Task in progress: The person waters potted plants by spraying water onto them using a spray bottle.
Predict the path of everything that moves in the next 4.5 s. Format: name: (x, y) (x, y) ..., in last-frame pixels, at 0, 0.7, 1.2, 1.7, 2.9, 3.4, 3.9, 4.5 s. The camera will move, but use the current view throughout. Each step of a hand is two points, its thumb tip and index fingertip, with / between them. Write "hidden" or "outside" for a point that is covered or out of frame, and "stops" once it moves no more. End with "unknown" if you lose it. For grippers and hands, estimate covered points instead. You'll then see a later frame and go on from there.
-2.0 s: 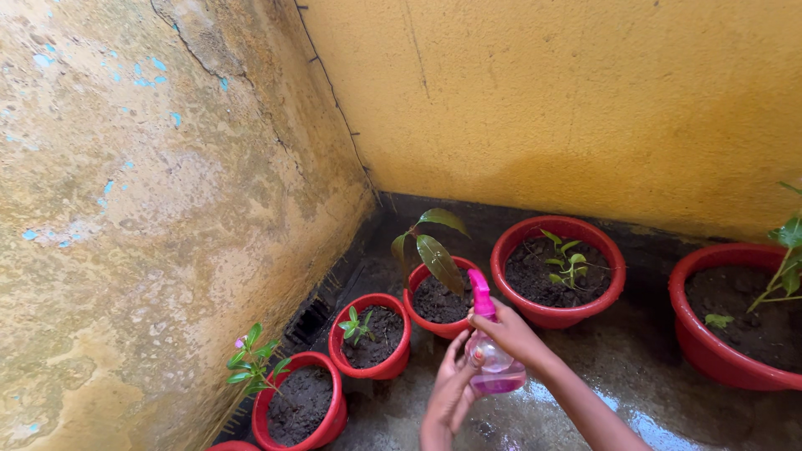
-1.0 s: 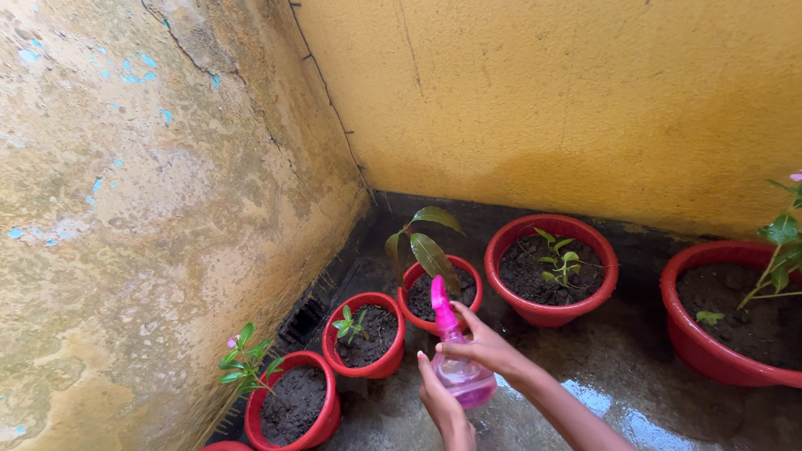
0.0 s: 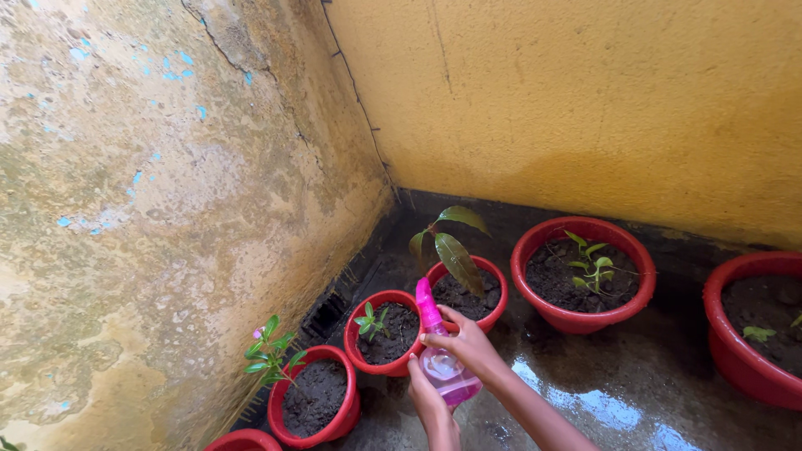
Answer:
clear spray bottle with pink nozzle: (442, 352) (467, 351) (474, 355) (469, 355) (468, 330) stops
left hand: (410, 357)/(434, 350) (436, 348)/(464, 353) (443, 352)/(477, 356) (440, 359)/(470, 356) (437, 335)/(457, 323) (435, 337)/(454, 324) stops
right hand: (425, 339)/(434, 307) (452, 331)/(463, 319) (458, 333)/(466, 324) (450, 337)/(459, 320) (451, 320)/(461, 286) (451, 321)/(460, 284) stops

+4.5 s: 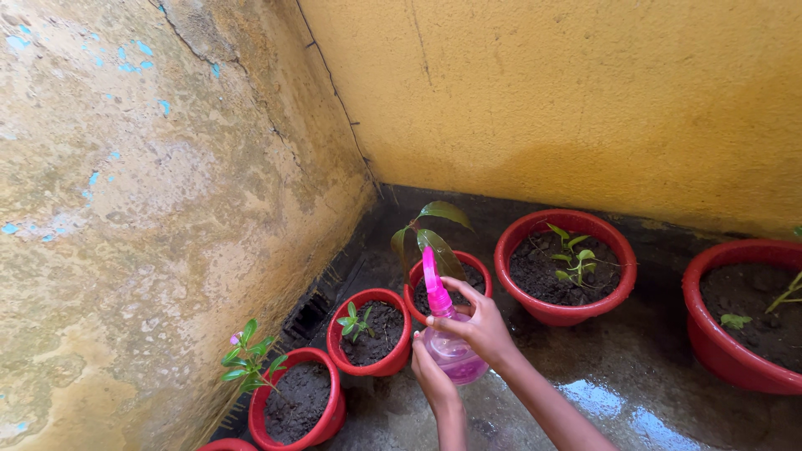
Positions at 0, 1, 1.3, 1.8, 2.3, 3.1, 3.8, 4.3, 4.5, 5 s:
clear spray bottle with pink nozzle: (449, 330) (473, 307) (474, 303) (458, 321) (458, 321) (466, 311) (410, 295) (416, 291) (422, 290) (464, 323)
left hand: (414, 339)/(433, 324) (434, 305)/(459, 303) (436, 302)/(459, 299) (426, 328)/(448, 318) (426, 330)/(450, 320) (434, 292)/(444, 301) (376, 284)/(398, 304) (381, 284)/(399, 300) (387, 284)/(404, 298) (434, 323)/(447, 328)
right hand: (432, 324)/(437, 280) (458, 288)/(468, 261) (458, 286)/(464, 258) (439, 312)/(445, 276) (438, 313)/(446, 278) (452, 295)/(459, 265) (390, 279)/(396, 275) (397, 277)/(401, 268) (405, 275)/(408, 264) (447, 314)/(452, 289)

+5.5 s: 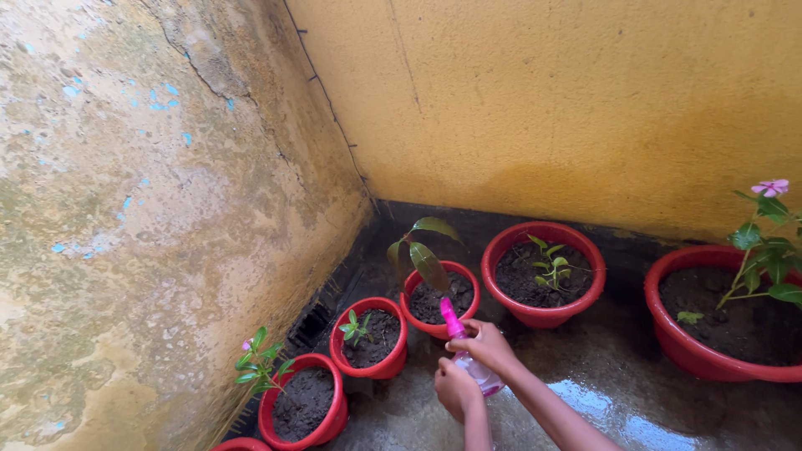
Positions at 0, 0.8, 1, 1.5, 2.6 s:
clear spray bottle with pink nozzle: (467, 355) (476, 363) (484, 360) (519, 335) (532, 297)
left hand: (442, 358)/(454, 364) (448, 365)/(461, 375) (453, 359)/(463, 368) (489, 319)/(496, 329) (505, 282)/(510, 299)
right hand: (451, 347)/(453, 330) (458, 354)/(463, 333) (464, 348)/(474, 326) (506, 310)/(529, 295) (519, 276)/(535, 267)

